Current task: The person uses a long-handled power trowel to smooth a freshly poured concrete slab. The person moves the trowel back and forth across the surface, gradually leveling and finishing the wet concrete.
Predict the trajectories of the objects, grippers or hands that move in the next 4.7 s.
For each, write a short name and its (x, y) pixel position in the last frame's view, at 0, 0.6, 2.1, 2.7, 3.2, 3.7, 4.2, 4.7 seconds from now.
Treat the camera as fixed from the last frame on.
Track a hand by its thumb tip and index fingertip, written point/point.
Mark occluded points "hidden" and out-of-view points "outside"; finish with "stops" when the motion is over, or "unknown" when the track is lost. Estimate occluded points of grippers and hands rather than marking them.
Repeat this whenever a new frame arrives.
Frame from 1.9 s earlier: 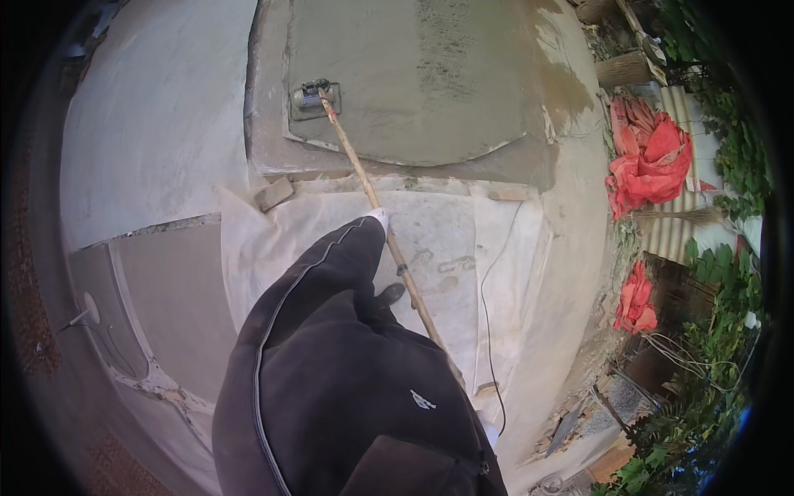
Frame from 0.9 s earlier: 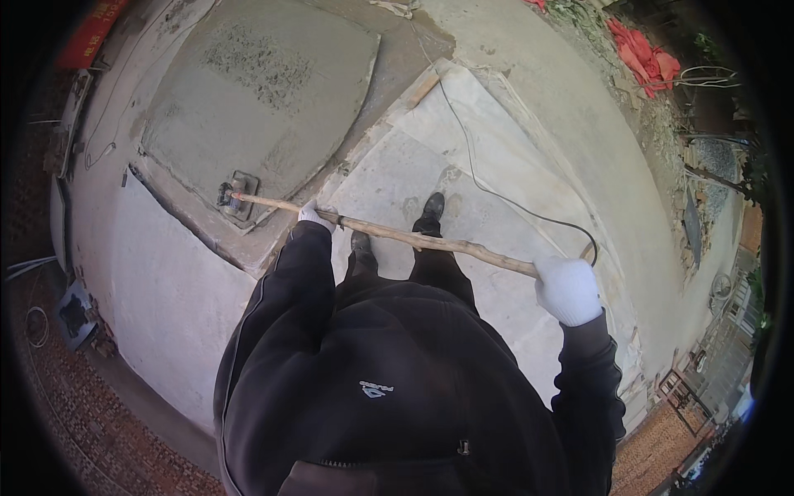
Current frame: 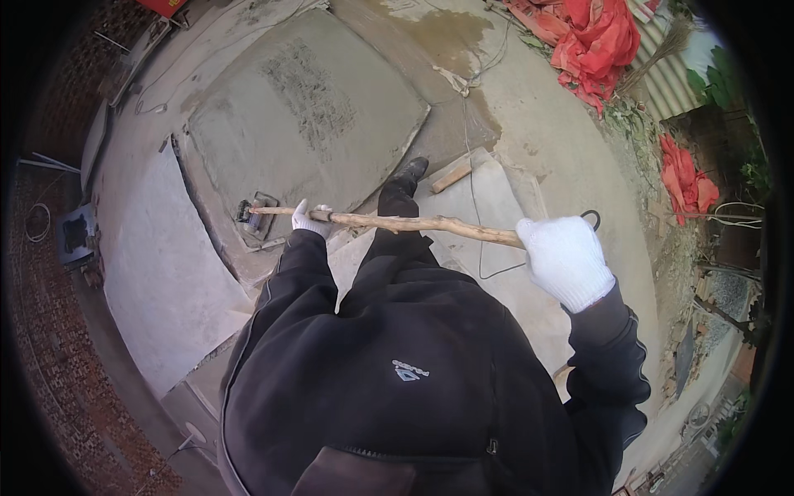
power trowel with long wooden handle: (347, 219) (383, 161) (267, 1) (251, 17) (260, 20) (266, 22) (275, 28) (277, 37)
left hand: (303, 201)/(314, 206) (361, 172)/(365, 175) outside (294, 6)/(297, 9) (306, 11)/(309, 12) (312, 22)/(316, 22) (324, 31)/(328, 32) (328, 41)/(333, 41)
right hand: (534, 242)/(536, 242) (600, 149)/(599, 144) outside/(308, 3) (299, 7)/(300, 12) (317, 7)/(315, 14) (330, 19)/(330, 29) (344, 33)/(344, 44) (352, 46)/(353, 58)

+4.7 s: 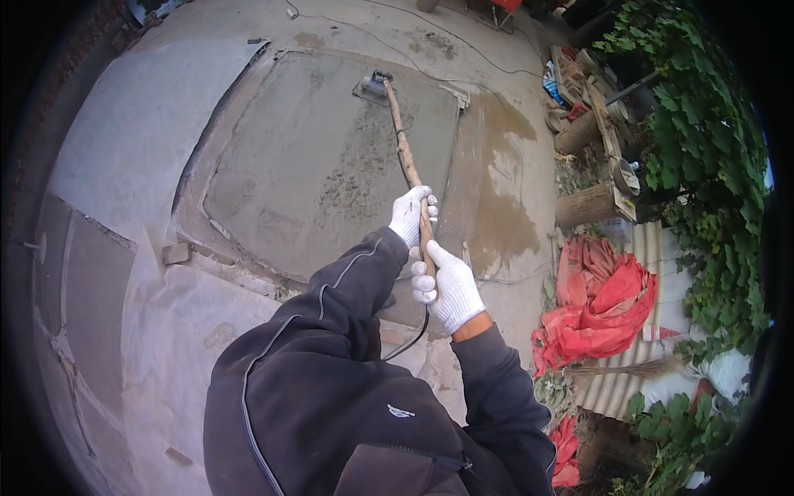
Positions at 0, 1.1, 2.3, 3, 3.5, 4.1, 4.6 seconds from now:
power trowel with long wooden handle: (402, 139) (378, 166) (380, 180) (374, 203) (351, 210) (368, 207) (354, 213)
left hand: (427, 189)/(430, 192) (414, 221)/(416, 225) (421, 244)/(422, 248) (334, 259)/(340, 258) (212, 421)/(212, 418) (182, 428)/(184, 424) (174, 410)/(176, 408)
right hand: (433, 243)/(421, 254) (413, 283)/(400, 293) (423, 314)/(408, 321) (415, 302)/(408, 310) (386, 282)/(385, 288) (414, 311)/(411, 324) (402, 326)/(404, 340)

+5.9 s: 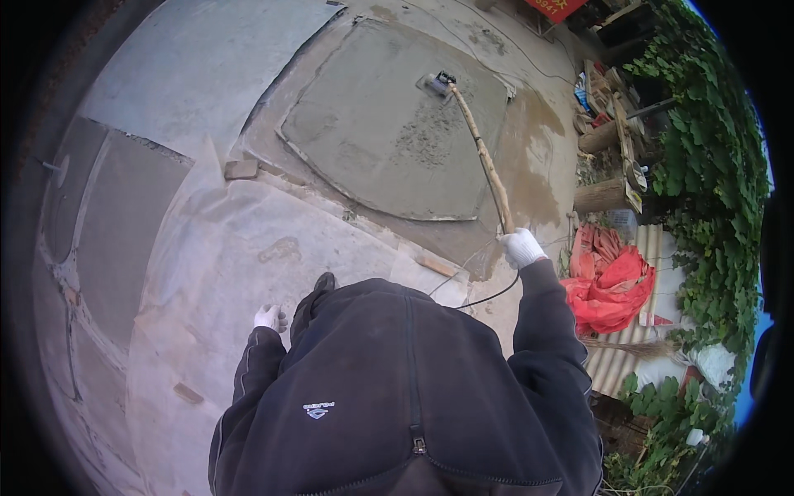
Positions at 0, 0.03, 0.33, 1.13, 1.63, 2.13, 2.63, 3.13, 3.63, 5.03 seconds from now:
power trowel with long wooden handle: (479, 144) (481, 145) (479, 146) (472, 154) (468, 159) (465, 164) (459, 168) (455, 176) (453, 176) (444, 184)
left hand: (276, 305)/(277, 305) (279, 307)/(280, 307) (271, 320)/(272, 319) (275, 320)/(276, 320) (268, 317)/(270, 316) (266, 313)/(265, 311) (267, 321)/(267, 321) (265, 319)/(267, 320) (263, 312)/(264, 311) (266, 305)/(266, 305)
right hand: (500, 247)/(503, 246) (501, 248)/(503, 247) (501, 256)/(500, 249) (500, 257)/(505, 257) (497, 269)/(501, 268) (489, 275)/(492, 275) (481, 281)/(484, 282) (470, 295)/(474, 295) (469, 302)/(475, 300) (463, 328)/(467, 326)

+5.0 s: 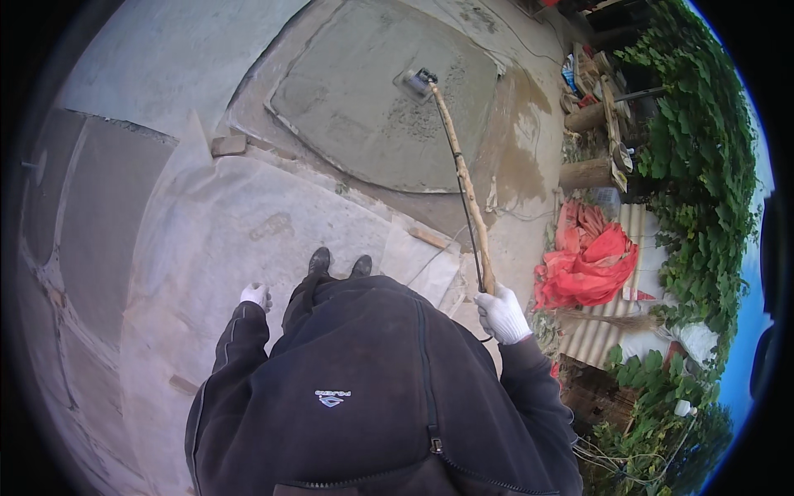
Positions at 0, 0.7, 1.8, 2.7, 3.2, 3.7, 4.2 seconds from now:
power trowel with long wooden handle: (458, 157) (454, 168) (454, 199) (455, 212) (456, 218) (453, 222) (447, 228)
left hand: (266, 286)/(265, 285) (265, 282)/(265, 282) (251, 288)/(251, 287) (265, 305)/(264, 304) (278, 297)/(277, 296) (269, 301)/(267, 300) (270, 301)/(270, 300)
right hand: (479, 297)/(482, 295) (467, 315)/(470, 313) (449, 340)/(452, 332) (451, 351)/(456, 342) (455, 358)/(457, 350) (449, 366)/(452, 354) (441, 371)/(448, 366)

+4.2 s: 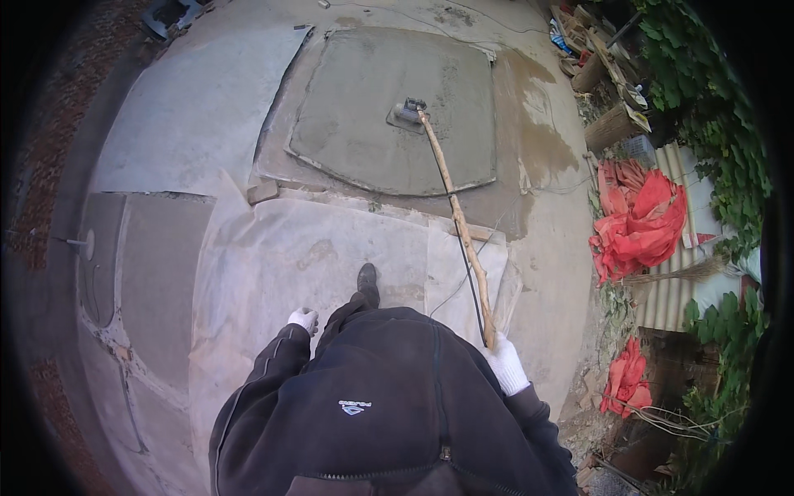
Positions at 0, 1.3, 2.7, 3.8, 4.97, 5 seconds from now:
power trowel with long wooden handle: (453, 197) (456, 218) (460, 245) (457, 258) (461, 277) (461, 277)
left hand: (315, 313)/(316, 313) (320, 331)/(321, 331) (322, 317)/(322, 318) (329, 328)/(328, 328) (335, 313)/(335, 313) (335, 312)/(335, 312)
right hand: (482, 347)/(491, 342) (488, 370)/(497, 358) (487, 396)/(498, 384) (486, 411)/(488, 408) (489, 426)/(498, 413) (489, 426)/(498, 413)

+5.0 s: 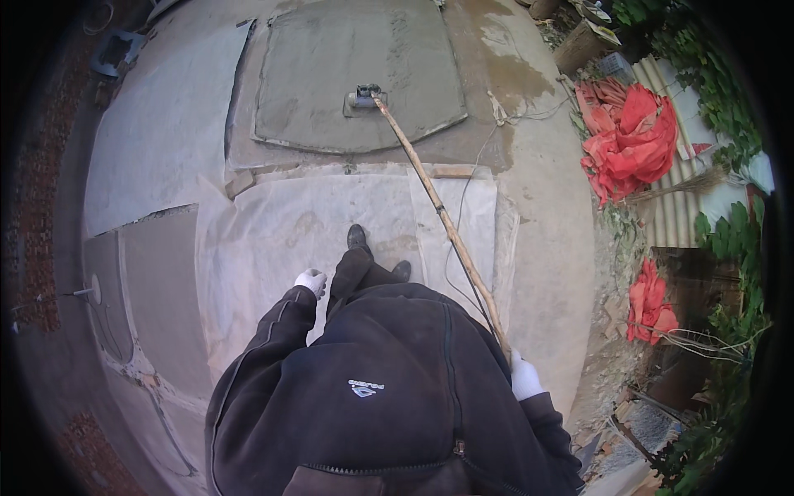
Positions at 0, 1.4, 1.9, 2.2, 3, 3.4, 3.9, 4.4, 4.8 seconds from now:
power trowel with long wooden handle: (440, 210) (421, 193) (416, 196) (422, 197) (423, 203) (424, 200) (416, 188) (407, 180) (438, 151)
left hand: (323, 276)/(324, 277) (435, 202)/(432, 217) (426, 208)/(426, 219) (433, 209)/(434, 219) (434, 213)/(435, 224) (439, 213)/(437, 219) (428, 199)/(429, 206) (408, 199)/(409, 206) (441, 168)/(441, 178)
right hand: (504, 368)/(512, 352) (500, 410)/(508, 396) (498, 418)/(506, 406) (509, 419)/(516, 407) (509, 415)/(514, 411) (514, 417)/(521, 413) (510, 430)/(515, 425) (497, 422)/(499, 417) (567, 376)/(566, 372)

